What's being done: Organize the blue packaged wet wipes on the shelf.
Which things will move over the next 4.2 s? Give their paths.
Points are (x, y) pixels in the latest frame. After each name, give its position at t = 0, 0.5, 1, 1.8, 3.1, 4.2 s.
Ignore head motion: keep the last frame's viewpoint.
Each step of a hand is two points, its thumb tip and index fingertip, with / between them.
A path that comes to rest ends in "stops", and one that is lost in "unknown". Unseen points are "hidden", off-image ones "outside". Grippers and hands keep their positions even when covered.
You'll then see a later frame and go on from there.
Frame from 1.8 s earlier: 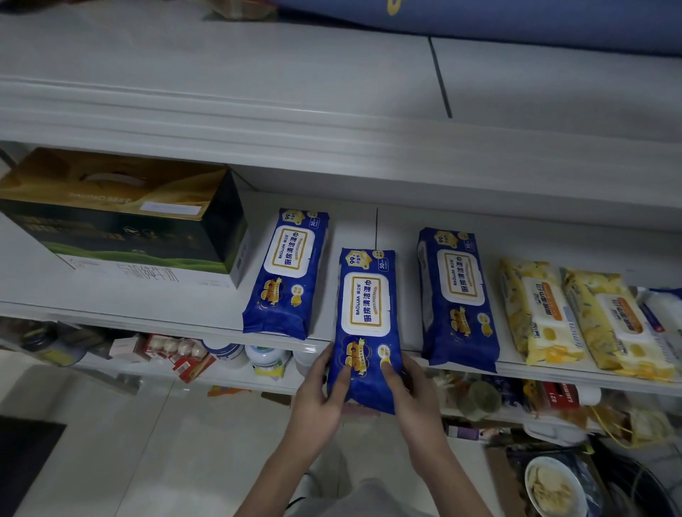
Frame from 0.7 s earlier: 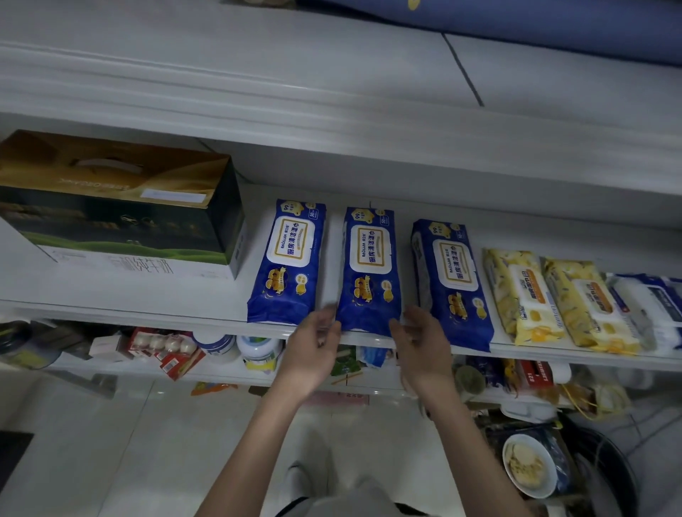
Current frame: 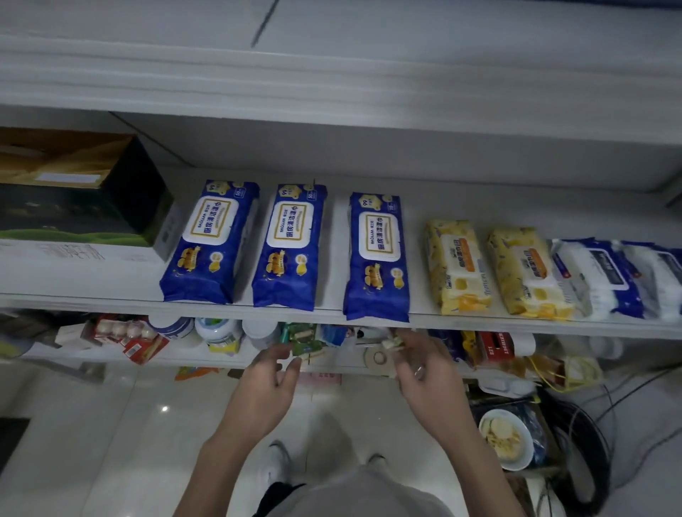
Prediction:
blue wet wipes pack: (377, 256) (377, 256) (377, 255) (381, 277) (376, 288) (371, 288)
left hand: (295, 357)/(291, 343) (367, 317)/(356, 300) (369, 244)/(361, 260) (356, 302)/(350, 275) (359, 303)/(349, 277) (346, 294)/(326, 265)
right hand: (394, 350)/(396, 336) (424, 322)/(426, 303) (393, 244)/(386, 260) (408, 301)/(406, 270) (396, 300)/(384, 280) (378, 302)/(387, 274)

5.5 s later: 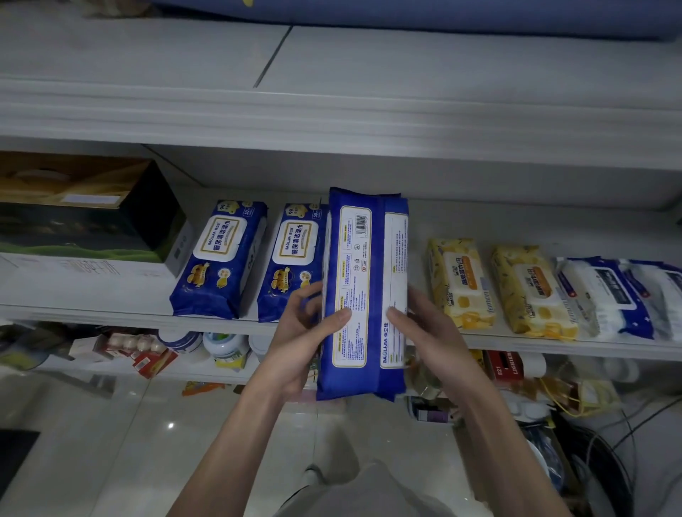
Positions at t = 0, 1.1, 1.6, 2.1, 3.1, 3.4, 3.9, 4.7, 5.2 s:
blue wet wipes pack: (364, 294) (372, 289) (381, 271) (385, 271) (383, 290) (377, 298) (372, 308) (379, 283) (380, 268)
left hand: (351, 315)/(330, 289) (348, 291)/(347, 280) (343, 328)/(340, 287) (346, 330)/(339, 289) (351, 265)/(356, 263) (365, 315)/(341, 272) (367, 320)/(355, 300) (367, 312)/(359, 294) (370, 293)/(361, 281)
right hand: (388, 307)/(390, 280) (416, 274)/(387, 277) (399, 320)/(393, 279) (401, 322)/(395, 284) (416, 263)/(390, 268) (388, 307)/(384, 301) (385, 316)/(382, 314) (393, 310)/(397, 299) (397, 291)/(402, 282)

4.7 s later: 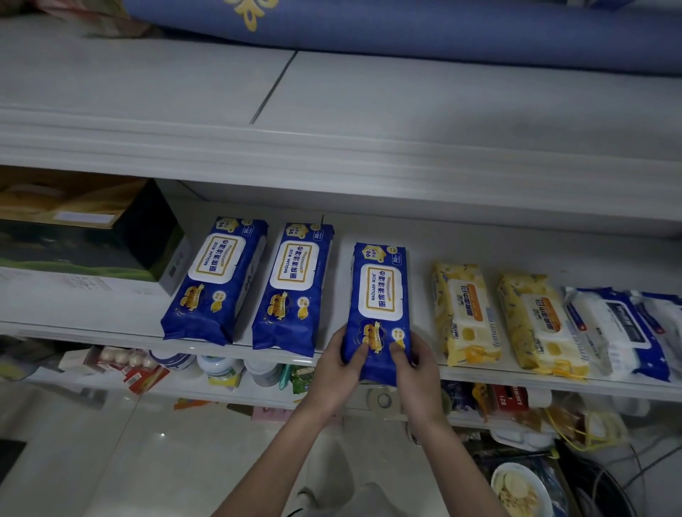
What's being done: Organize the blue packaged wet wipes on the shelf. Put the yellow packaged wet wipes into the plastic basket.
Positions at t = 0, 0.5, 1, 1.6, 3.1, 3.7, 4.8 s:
blue wet wipes pack: (379, 310) (382, 295) stops
yellow wet wipes pack: (466, 312) (466, 312) (466, 312) (466, 312) (505, 333) (518, 338) (519, 337)
left hand: (366, 344)/(359, 324) (370, 324)/(361, 309) (325, 363)/(324, 349) (406, 409)/(396, 389) (532, 364)/(501, 341) (518, 371)/(504, 345) (560, 378)/(531, 332)
right hand: (393, 342)/(398, 329) (398, 321)/(403, 310) (404, 363)/(410, 343) (503, 413)/(505, 398) (572, 361)/(538, 343) (583, 376)/(552, 348) (562, 368)/(546, 331)

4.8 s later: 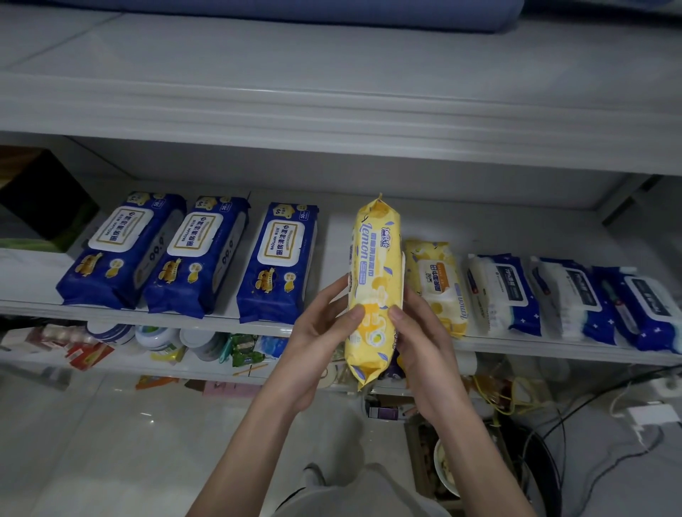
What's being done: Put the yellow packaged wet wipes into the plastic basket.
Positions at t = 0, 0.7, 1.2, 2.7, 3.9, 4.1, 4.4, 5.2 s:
yellow wet wipes pack: (375, 291) (373, 289) (375, 303) (370, 297) (373, 286) (372, 279) (374, 277) (359, 290)
left hand: (364, 316)/(359, 279) (358, 313)/(355, 279) (350, 313)/(338, 284) (351, 306)/(349, 286) (345, 305)/(344, 276) (344, 303)/(344, 276) (345, 300)/(344, 274) (337, 280)/(359, 280)
right hand: (386, 311)/(390, 282) (384, 308)/(392, 279) (390, 315)/(392, 292) (378, 313)/(391, 282) (387, 301)/(387, 263) (390, 299)/(383, 262) (395, 297)/(384, 259) (382, 291)/(375, 271)

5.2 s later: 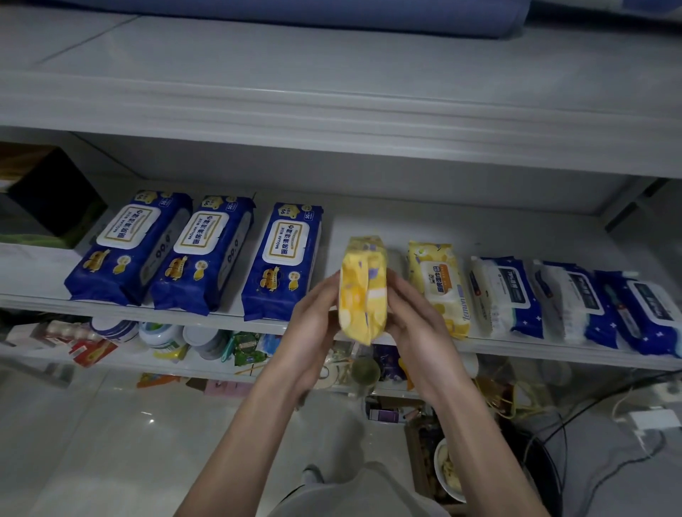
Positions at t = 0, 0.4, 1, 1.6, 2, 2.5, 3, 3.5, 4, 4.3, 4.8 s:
yellow wet wipes pack: (363, 289) (365, 273) (375, 289) (368, 287) (366, 283) (378, 279) stops
yellow wet wipes pack: (439, 286) (439, 286) (439, 286) (439, 286) (439, 286) (439, 286) (439, 286) (439, 286) (453, 288) (462, 286) (470, 295)
left hand: (342, 279)/(363, 279) (342, 262)/(369, 274) (354, 309)/(344, 269) (318, 367)/(322, 360) (302, 379)/(304, 370) (291, 383)/(297, 374) (370, 379)/(377, 375) (447, 297)/(422, 300) (443, 302)/(443, 302) (449, 314)/(440, 303) (450, 311)/(436, 286)
right hand: (386, 290)/(379, 270) (386, 276)/(372, 264) (382, 310)/(385, 295) (375, 297)/(378, 292) (376, 293)/(378, 292) (387, 305)/(401, 296) (452, 354)/(450, 340) (526, 378)/(523, 365) (525, 358)/(518, 348) (524, 311)/(517, 306) (512, 305)/(493, 289)

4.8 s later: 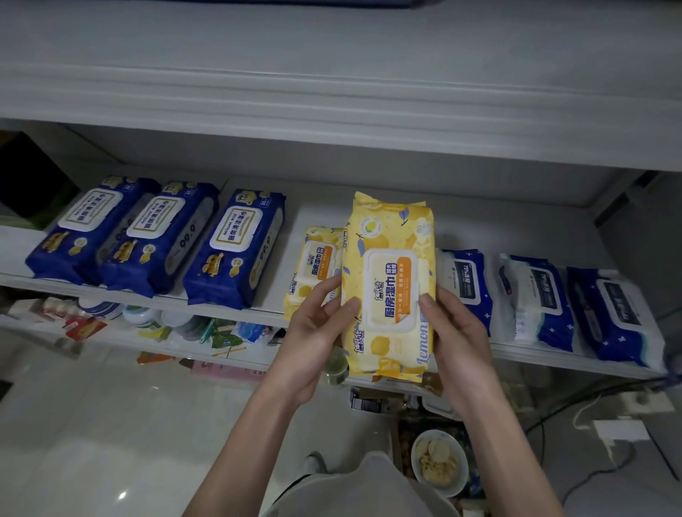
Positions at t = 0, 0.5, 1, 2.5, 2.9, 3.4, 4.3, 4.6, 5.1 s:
yellow wet wipes pack: (389, 288) (385, 299) (279, 335) outside outside outside outside outside outside
left hand: (356, 304)/(352, 277) (353, 314)/(350, 286) (246, 356)/(244, 328) outside outside outside outside outside outside
right hand: (422, 300)/(415, 282) (419, 308)/(413, 290) (315, 330)/(305, 317) outside outside outside outside outside outside

